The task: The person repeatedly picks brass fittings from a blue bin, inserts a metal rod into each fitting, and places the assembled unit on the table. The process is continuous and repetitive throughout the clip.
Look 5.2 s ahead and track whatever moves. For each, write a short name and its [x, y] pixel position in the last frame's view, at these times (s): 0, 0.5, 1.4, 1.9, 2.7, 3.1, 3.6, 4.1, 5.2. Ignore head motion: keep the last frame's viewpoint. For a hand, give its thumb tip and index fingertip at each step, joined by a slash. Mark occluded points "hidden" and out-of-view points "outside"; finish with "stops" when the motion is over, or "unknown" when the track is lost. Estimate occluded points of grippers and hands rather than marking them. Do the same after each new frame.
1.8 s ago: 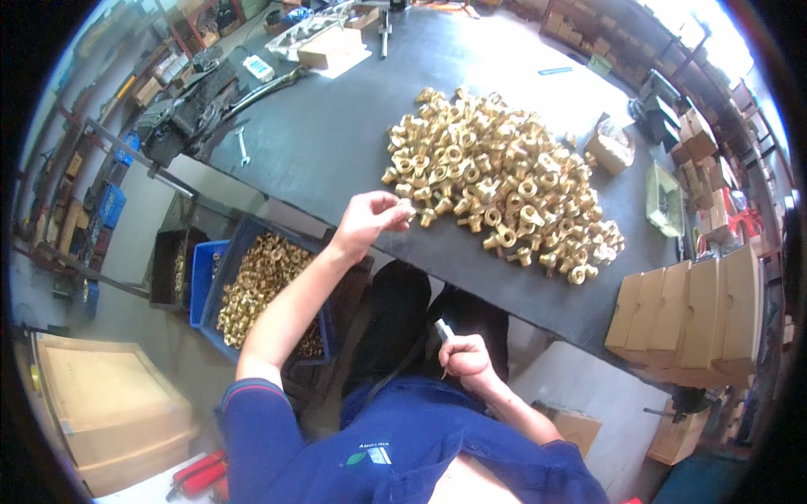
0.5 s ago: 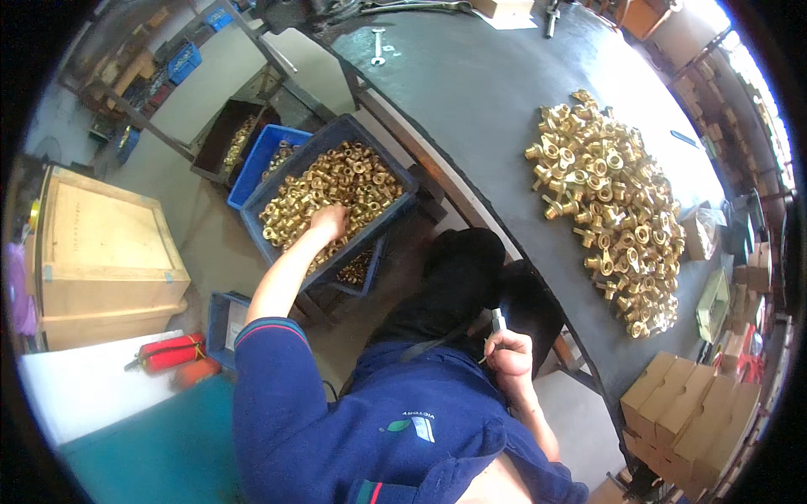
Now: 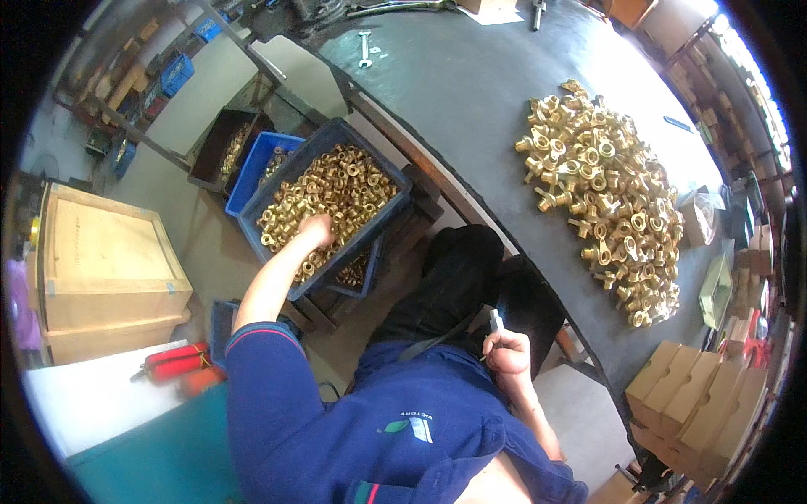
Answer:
metal rod tool: [497, 324] [479, 318] [492, 311] [543, 322] [524, 323] [518, 314] [512, 321] [489, 317] [561, 324]
brass fitting: hidden [388, 233] [489, 291] [598, 156] hidden hidden hidden hidden hidden
brass fitting: hidden hidden hidden hidden hidden hidden [353, 204] [471, 286] [587, 232]
left hand: [331, 237]/[326, 231] [385, 231]/[390, 233] [486, 297]/[490, 295] [603, 162]/[596, 159] [345, 195]/[348, 195] [360, 217]/[366, 213] [360, 209]/[357, 213] [465, 275]/[469, 291] [582, 226]/[580, 231]
right hand: [492, 355]/[484, 349] [472, 354]/[469, 349] [491, 344]/[488, 345] [527, 352]/[526, 350] [517, 352]/[514, 348] [512, 345]/[508, 343] [506, 352]/[498, 348] [481, 359]/[478, 354] [559, 352]/[553, 356]

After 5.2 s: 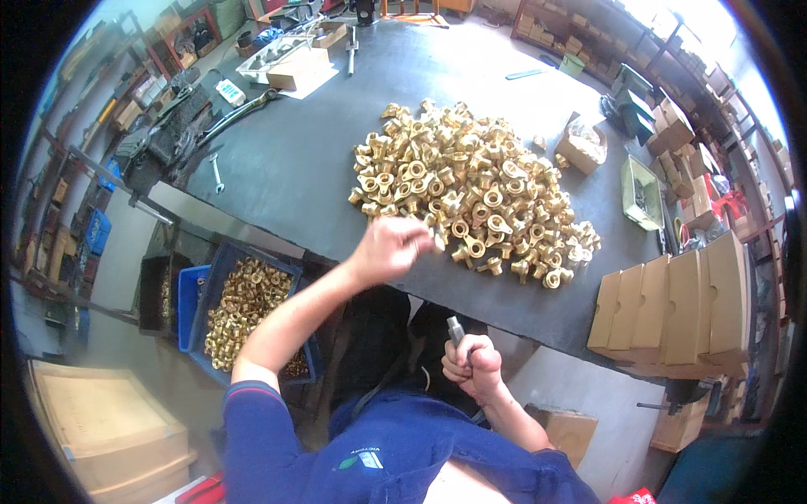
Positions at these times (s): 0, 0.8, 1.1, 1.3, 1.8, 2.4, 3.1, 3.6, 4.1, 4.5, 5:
metal rod tool: [456, 333] [439, 348] [423, 349] [411, 348] [415, 352] [418, 356] [380, 361] [395, 354] [443, 344] [460, 344] [435, 353]
brass fitting: hidden hidden hidden hidden hidden hidden [321, 331] [383, 342] [455, 170] [444, 99] hidden
left hand: [426, 239]/[429, 244] [330, 181]/[326, 179] [258, 299]/[257, 287] [280, 299]/[277, 301] [286, 303]/[280, 294] [284, 317]/[281, 312] [317, 331]/[323, 331] [380, 348]/[384, 344] [454, 168]/[451, 168] [475, 124]/[476, 121] [251, 268]/[250, 253]
right hand: [468, 358]/[465, 363] [445, 375]/[445, 377] [434, 376]/[433, 376] [423, 374]/[420, 376] [423, 377]/[421, 377] [431, 381]/[424, 379] [396, 393]/[389, 391] [410, 383]/[401, 387] [445, 377]/[439, 376] [461, 377]/[453, 374] [445, 383]/[435, 382]

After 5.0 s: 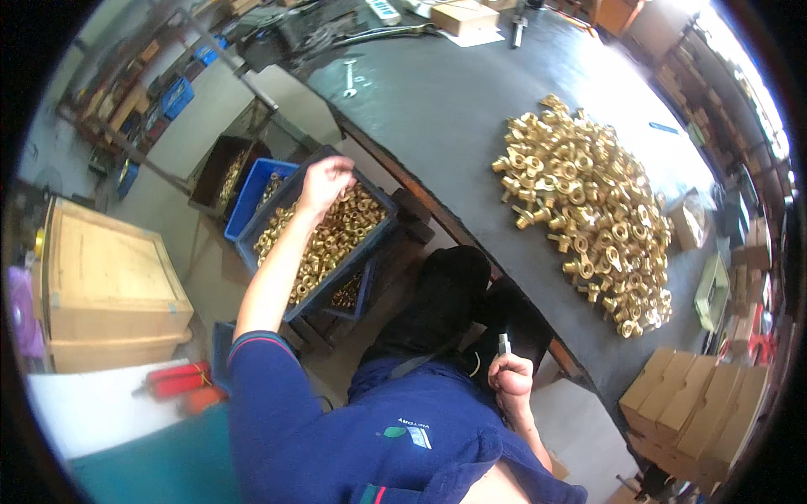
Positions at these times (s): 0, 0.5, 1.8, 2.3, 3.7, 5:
metal rod tool: [504, 346] [488, 335] [470, 332] [483, 328] [500, 340] [464, 322]
brass fitting: hidden hidden [464, 308] [485, 300] hidden hidden
left hand: [358, 185]/[363, 169] [338, 241]/[337, 238] [457, 305]/[459, 310] [479, 295]/[485, 297] [337, 205]/[341, 189] [426, 275]/[445, 281]
right hand: [499, 377]/[492, 373] [485, 367]/[478, 362] [461, 370]/[458, 366] [478, 365]/[471, 363] [497, 374]/[490, 368] [462, 364]/[456, 359]

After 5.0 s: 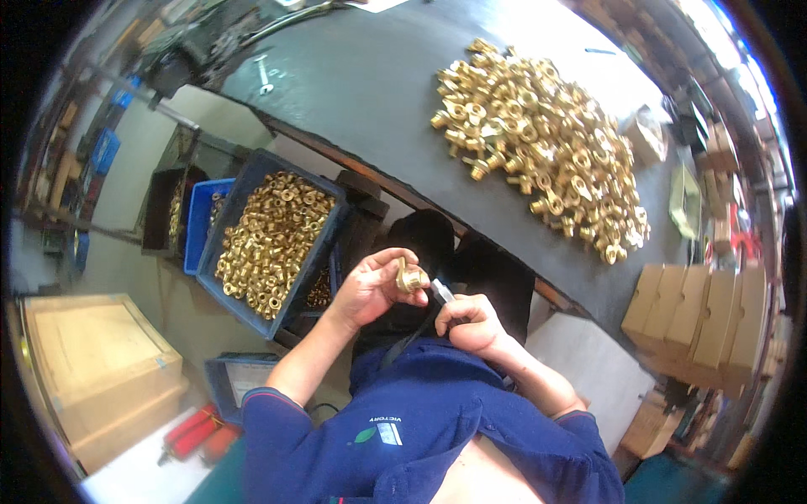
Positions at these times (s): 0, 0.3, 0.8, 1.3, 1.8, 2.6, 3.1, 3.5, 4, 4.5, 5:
metal rod tool: [443, 292] [462, 304] [459, 304] [470, 295] [505, 301] [484, 302] [469, 298] [467, 299] [469, 297] [481, 300] [470, 304]
brass fitting: [411, 277] [434, 281] [451, 290] [462, 261] [501, 54] hidden hidden hidden hidden hidden hidden
left hand: [389, 256]/[411, 256] [430, 262]/[447, 265] [449, 281]/[458, 272] [453, 255]/[458, 262] [508, 61]/[501, 62] [291, 194]/[292, 182] [300, 251]/[302, 242] [300, 251]/[300, 251] [305, 246]/[299, 247] [310, 244]/[308, 239] [304, 245]/[306, 235]
right hand: [453, 335]/[445, 332] [467, 347]/[462, 342] [465, 341]/[460, 342] [472, 333]/[467, 332] [503, 336]/[495, 331] [491, 335]/[481, 332] [479, 334]/[468, 332] [473, 332]/[462, 330] [478, 329]/[469, 327] [486, 330]/[479, 326] [475, 335]/[467, 332]

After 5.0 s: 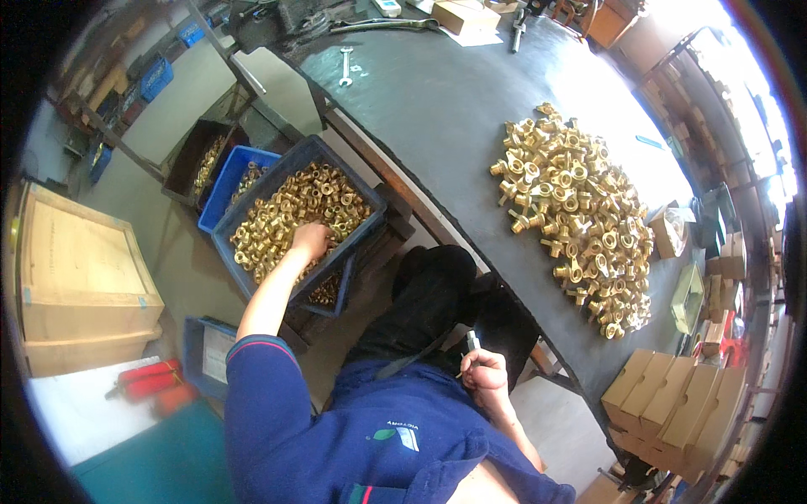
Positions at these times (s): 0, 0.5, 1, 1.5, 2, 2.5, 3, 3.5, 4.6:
metal rod tool: [474, 343] [454, 331] [465, 335] [482, 333] [495, 339] [510, 348] [490, 339] [492, 340] [464, 330]
brass fitting: hidden [426, 294] [458, 317] [473, 315] [520, 192] [560, 131] hidden hidden hidden
left hand: [327, 242]/[331, 233] [415, 280]/[426, 287] [452, 317]/[455, 317] [468, 316]/[470, 313] [523, 201]/[517, 200] [558, 141]/[564, 125] [329, 217]/[334, 205] [349, 215]/[350, 212] [353, 228]/[360, 231]
right hand: [471, 372]/[465, 368] [451, 373]/[445, 366] [455, 372]/[451, 367] [484, 364]/[483, 363] [481, 367]/[475, 364] [496, 376]/[490, 370] [484, 371]/[475, 364] [483, 373]/[474, 364] [456, 367]/[452, 361]

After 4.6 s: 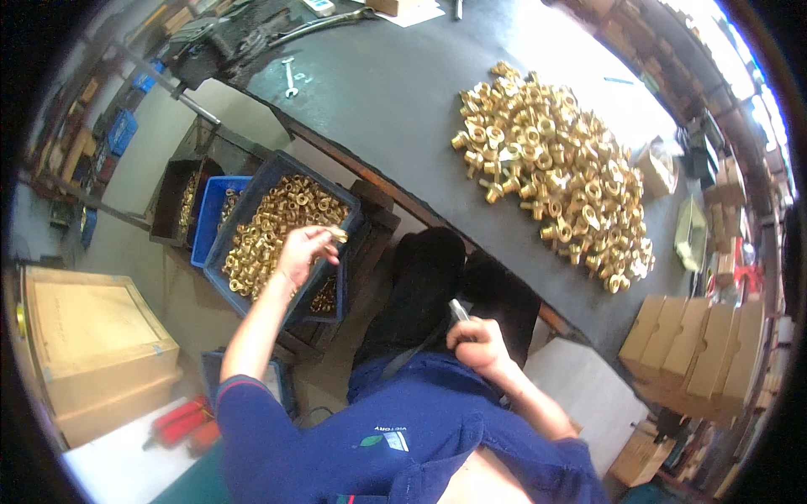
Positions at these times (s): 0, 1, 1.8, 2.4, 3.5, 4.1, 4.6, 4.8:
metal rod tool: [459, 312] [460, 323] [486, 311] [501, 315] [473, 319] [471, 318] stops
brass fitting: [337, 234] [454, 311] [486, 295] [456, 106] stops
left hand: [329, 234]/[338, 234] [441, 313]/[449, 308] [473, 292]/[481, 288] [454, 110]/[454, 106] [313, 245]/[313, 237] [305, 229]/[304, 218] [311, 246]/[314, 238] [308, 243]/[309, 230]
right hand: [458, 352]/[453, 345] [462, 355]/[459, 358] [488, 341]/[484, 343] [498, 347]/[492, 344] [477, 351]/[468, 348] [473, 349]/[464, 346] stops

